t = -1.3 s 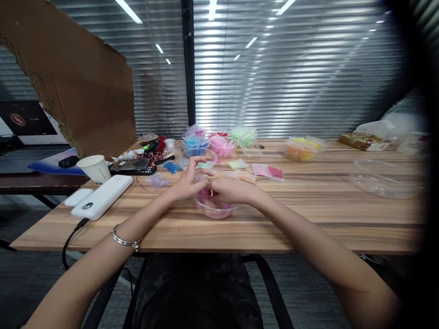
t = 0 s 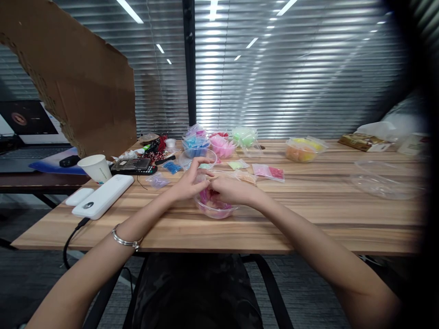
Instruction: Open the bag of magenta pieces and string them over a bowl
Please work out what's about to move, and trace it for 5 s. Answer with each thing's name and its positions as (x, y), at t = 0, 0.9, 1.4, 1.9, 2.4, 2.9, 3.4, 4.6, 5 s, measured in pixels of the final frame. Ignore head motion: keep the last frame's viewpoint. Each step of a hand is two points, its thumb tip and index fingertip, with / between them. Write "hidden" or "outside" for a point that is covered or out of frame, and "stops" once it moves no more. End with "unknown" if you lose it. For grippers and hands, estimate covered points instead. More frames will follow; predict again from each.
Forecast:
right hand: (217, 196)/(218, 199) (210, 172)/(205, 173) (208, 173)/(204, 175) (208, 173)/(205, 176) (207, 172)/(203, 172) (207, 172)/(203, 173) (206, 173)/(201, 172) (208, 175)/(198, 174) (218, 188)/(210, 190)

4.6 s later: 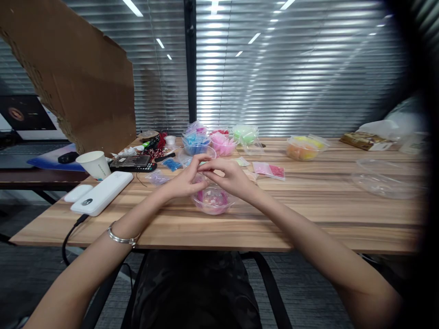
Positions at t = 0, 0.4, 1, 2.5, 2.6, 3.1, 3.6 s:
left hand: (210, 184)/(213, 159) (208, 181)/(209, 160) (206, 183)/(212, 163) (209, 191)/(209, 160) (203, 193)/(208, 166) (207, 189)/(204, 155) (205, 188)/(201, 153)
right hand: (208, 173)/(198, 171) (217, 186)/(210, 188) (213, 198)/(210, 197) (211, 176)/(211, 175) (211, 173)/(209, 169) (208, 168)/(204, 164) (206, 171)/(198, 167)

